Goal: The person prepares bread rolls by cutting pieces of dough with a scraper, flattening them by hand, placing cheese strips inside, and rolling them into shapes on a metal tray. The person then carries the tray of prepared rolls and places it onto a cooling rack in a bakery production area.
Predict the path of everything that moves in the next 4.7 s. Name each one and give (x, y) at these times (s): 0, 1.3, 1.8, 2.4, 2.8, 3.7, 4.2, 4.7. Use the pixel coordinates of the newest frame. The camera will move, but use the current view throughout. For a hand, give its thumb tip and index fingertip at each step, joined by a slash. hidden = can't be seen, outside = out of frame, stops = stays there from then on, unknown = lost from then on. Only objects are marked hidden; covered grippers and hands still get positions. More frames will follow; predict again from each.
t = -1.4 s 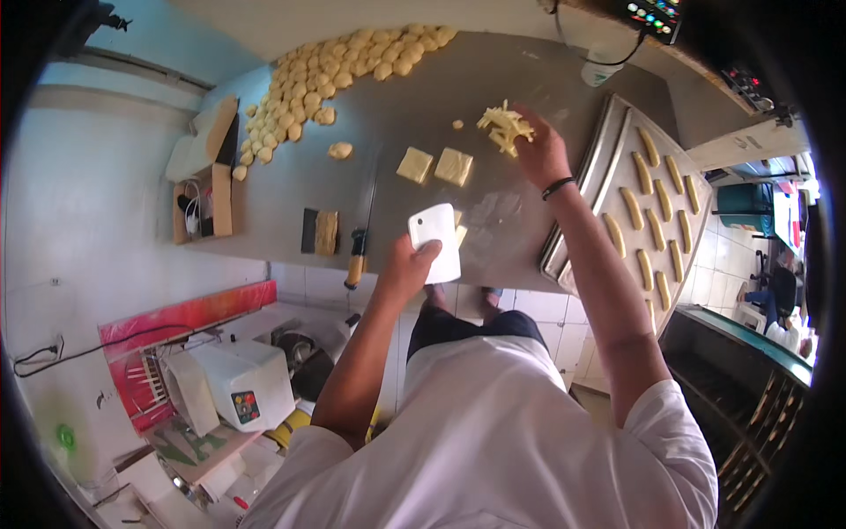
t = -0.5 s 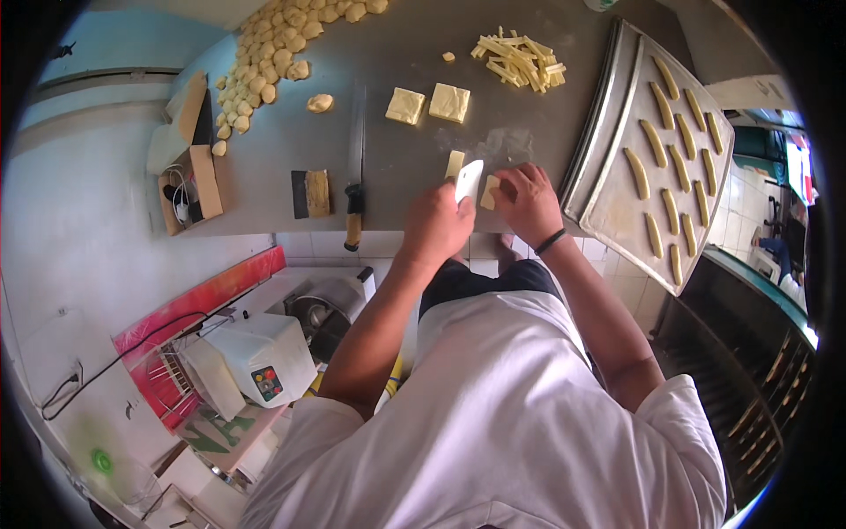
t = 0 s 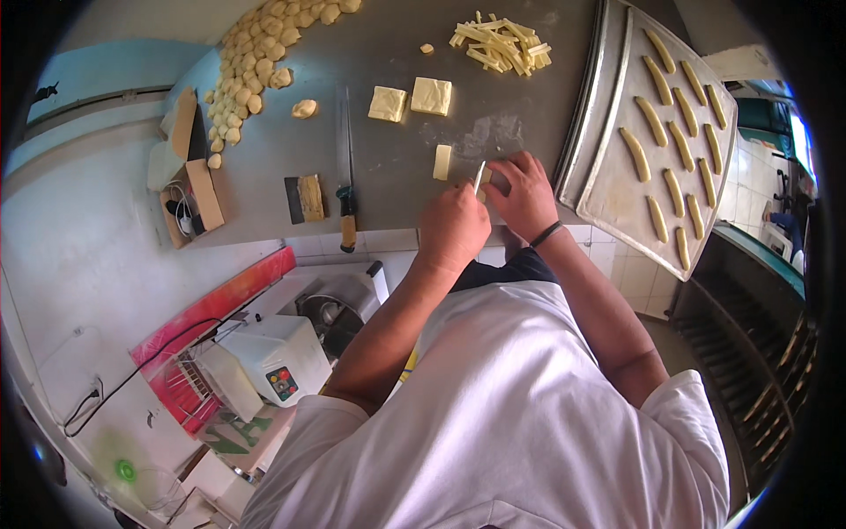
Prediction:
white plastic dough scraper: (478, 179) (478, 184) (457, 188) (465, 178) (467, 175) (458, 160) (386, 274) (390, 291)
small cheese slab: (442, 161) (442, 161) (442, 161) (442, 161) (442, 161) (456, 144) (462, 136) (468, 118)
left hand: (476, 202)/(469, 198) (476, 203)/(465, 200) (459, 195)/(451, 192) (460, 198)/(450, 193) (463, 193)/(454, 190) (457, 168)/(456, 165) (384, 281)/(385, 270) (392, 299)/(386, 289)
right hand: (490, 186)/(492, 164) (493, 189)/(494, 168) (505, 185)/(500, 165) (484, 178)/(487, 160) (484, 180)/(487, 162) (523, 45)/(529, 21) (464, 127)/(463, 101) (466, 101)/(464, 83)

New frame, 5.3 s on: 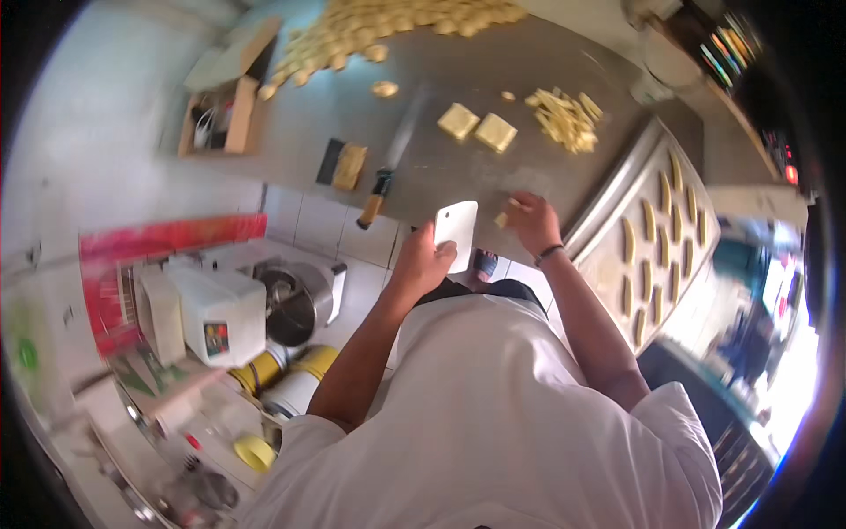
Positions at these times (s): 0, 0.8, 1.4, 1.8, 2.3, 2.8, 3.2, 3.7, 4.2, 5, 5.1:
white plastic dough scraper: (456, 235) (496, 211) (496, 213) (500, 206) (484, 196) (481, 187) (510, 217) (498, 211) (508, 219) (479, 187) (481, 186)
left hand: (451, 243)/(447, 219) (486, 227)/(482, 212) (485, 231)/(483, 218) (490, 222)/(487, 211) (482, 209)/(479, 193) (479, 202)/(473, 191) (496, 233)/(493, 225) (492, 223)/(486, 215) (495, 235)/(492, 227) (473, 198)/(469, 185) (475, 199)/(469, 187)
right hand: (508, 206)/(513, 198) (504, 215)/(506, 207) (506, 215)/(507, 207) (507, 213)/(508, 207) (514, 219)/(515, 211) (513, 229)/(515, 215) (511, 227)/(520, 214) (510, 228)/(517, 216) (512, 231)/(519, 220) (522, 220)/(525, 207) (517, 220)/(523, 208)

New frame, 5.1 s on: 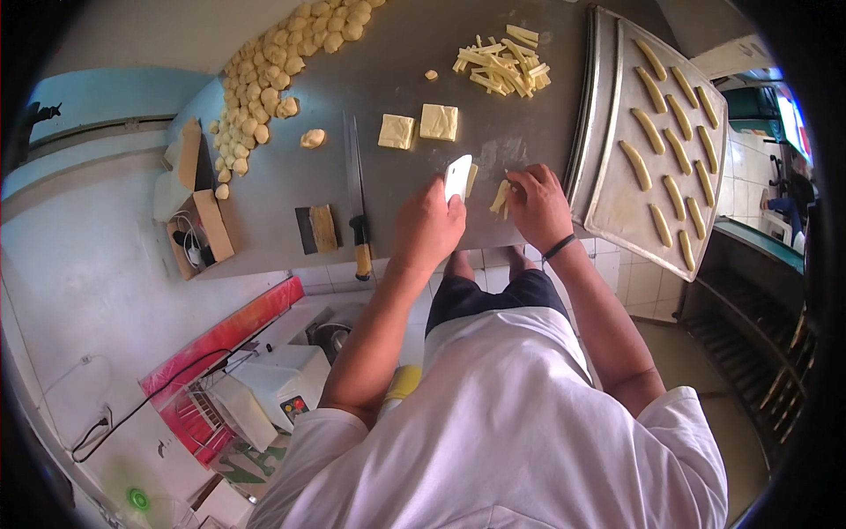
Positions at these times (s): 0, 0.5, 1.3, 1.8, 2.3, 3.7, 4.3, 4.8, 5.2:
white plastic dough scraper: (457, 180) (453, 179) (457, 175) (463, 175) (456, 172) (476, 183) (486, 186) (454, 193) (448, 178)
left hand: (456, 197)/(446, 186) (451, 196)/(443, 186) (454, 192)/(444, 187) (458, 195)/(451, 187) (453, 191)/(443, 185) (472, 202)/(461, 193) (482, 206)/(472, 200) (457, 198)/(454, 185) (445, 194)/(436, 189)
right hand: (513, 192)/(513, 177) (499, 195)/(498, 185) (520, 156)/(521, 136) (507, 163)/(505, 146) (485, 175)/(487, 158) (509, 184)/(505, 171) (501, 186)/(503, 177) (506, 188)/(507, 187) (505, 174)/(504, 160)

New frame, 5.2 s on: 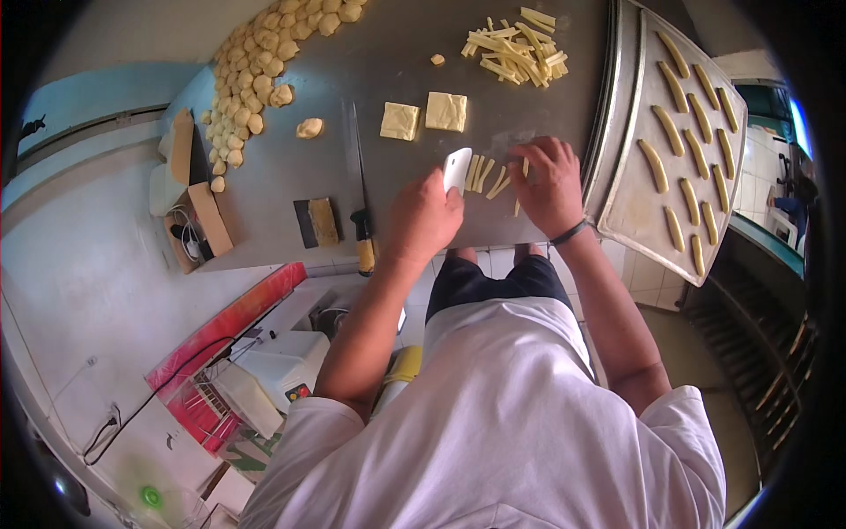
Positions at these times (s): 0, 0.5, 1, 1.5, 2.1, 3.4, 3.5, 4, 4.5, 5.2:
white plastic dough scraper: (456, 172) (454, 172) (486, 185) (492, 115) (390, 290) (265, 215) stops
long knife with wooden handle: (361, 206) (361, 206) (361, 206) (361, 206) (361, 206) (373, 182) (381, 180) (387, 34) (398, 5) (398, 5)
thick square cheese block: (446, 111) (446, 111) (446, 111) (446, 111) (446, 111) (454, 86) (458, 61) outside outside outside
square cheese block: (399, 122) (399, 122) (399, 122) (399, 122) (399, 122) (452, 100) (456, 73) outside (482, 2) (482, 2)
piece of dough: (309, 128) (309, 128) (309, 128) (309, 128) (309, 128) (309, 128) (309, 128) (309, 128) (316, 125) (326, 121)
left hand: (453, 188)/(443, 182) (448, 187)/(438, 182) (485, 187)/(477, 177) (492, 118)/(483, 98) (391, 283)/(385, 270) (392, 231)/(374, 192) (387, 226)/(376, 186) (383, 61)/(385, 38) (313, 89)/(307, 75) (335, 191)/(315, 174)
right hand: (517, 168)/(516, 153) (511, 175)/(508, 153) (529, 197)/(538, 163) (524, 63)/(518, 49) (443, 118)/(428, 79) (463, 111)/(460, 59) (466, 86)/(465, 34) (507, 2)/outside (414, 32)/(403, 7) (342, 121)/(336, 112)

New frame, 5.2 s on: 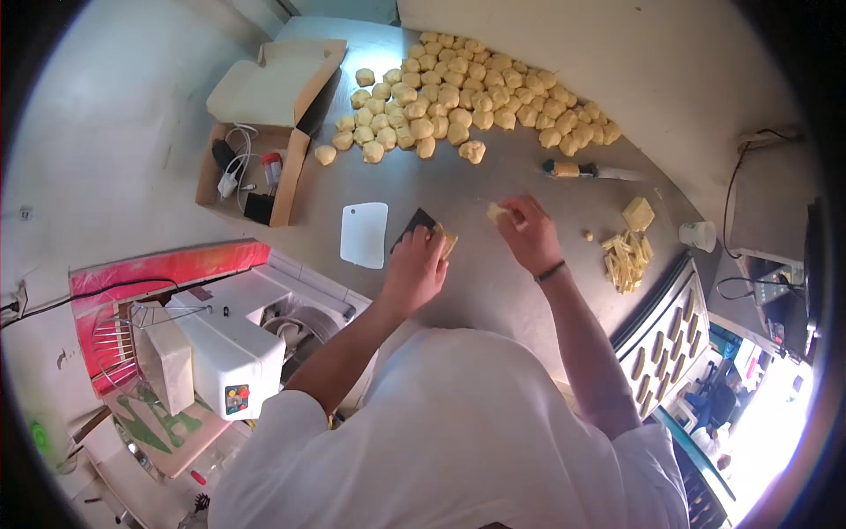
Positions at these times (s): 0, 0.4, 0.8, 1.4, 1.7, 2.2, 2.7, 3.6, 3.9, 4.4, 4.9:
piece of dough: (498, 213) (577, 305) (593, 315) (571, 302) (574, 308) (581, 324) (581, 324) (567, 318) (566, 313) (569, 325) (561, 335)
piece of dough: (472, 152) (474, 145) (532, 271) (519, 277) (516, 284) (518, 293) (521, 311) (522, 299) (519, 293) hidden hidden
left hand: (446, 261)/(442, 235) (483, 152)/(482, 146) (531, 273)/(525, 271) (524, 299)/(524, 263) (517, 315)/(519, 278) (514, 337)/(516, 306) (573, 287)/(584, 275) (515, 277)/(517, 275) (512, 280)/(519, 274) (558, 263)/(561, 253) (554, 286)/(553, 278)
right hand: (507, 222)/(505, 210) (581, 310)/(582, 302) (590, 319)/(588, 310) (555, 319)/(570, 289) (535, 338)/(557, 307) (603, 309)/(607, 301) (628, 276)/(630, 269) (575, 311)/(572, 307) (574, 310)/(570, 303) (576, 277)/(582, 268) (570, 294)/(577, 293)

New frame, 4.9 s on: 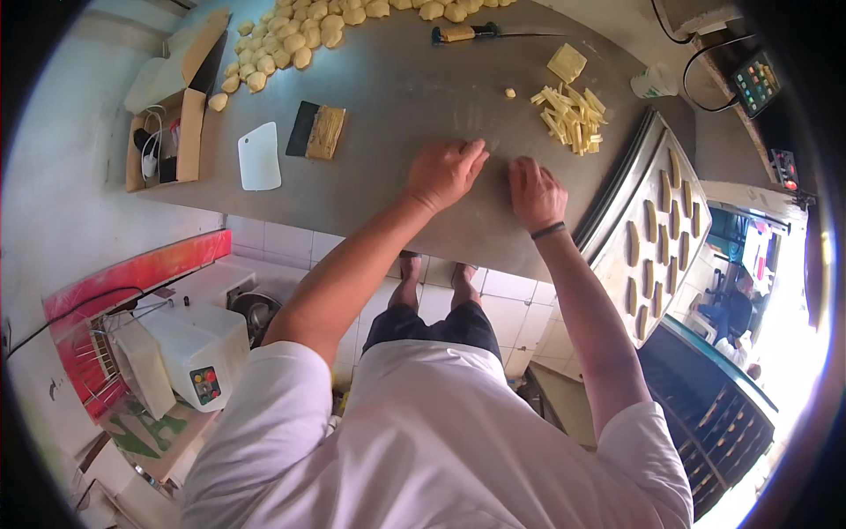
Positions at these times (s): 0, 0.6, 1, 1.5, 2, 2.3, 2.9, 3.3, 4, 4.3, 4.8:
piece of dough: (519, 222) (512, 241) (516, 239) (522, 237) (626, 282) (626, 282) (627, 284) (642, 293) (653, 415) (644, 438) (647, 435)
piece of dough: hidden (431, 230) (424, 221) (415, 211) (500, 202) (550, 199) hidden hidden hidden hidden hidden
metal baking tray of rolls: (664, 238) (664, 238) (664, 238) (664, 238) (664, 238) (664, 238) (664, 253) (666, 264) (656, 422) (642, 450) (648, 442)
left hand: (485, 158)/(480, 150) (449, 232)/(438, 187) (475, 142)/(463, 99) (401, 199)/(409, 189) (551, 199)/(569, 187) (604, 250)/(614, 251) (656, 203)/(662, 199) (652, 187)/(655, 185) (678, 302)/(677, 300) (684, 339)/(682, 339) (678, 347)/(675, 346)
right hand: (510, 166)/(521, 166) (495, 249)/(520, 204) (502, 160)/(533, 127) (538, 253)/(536, 235) (619, 316)/(632, 303) (594, 313)/(583, 310) (611, 307)/(603, 299) (623, 310)/(626, 294) (619, 421)/(620, 421) (613, 443)/(611, 446) (619, 442)/(618, 443)

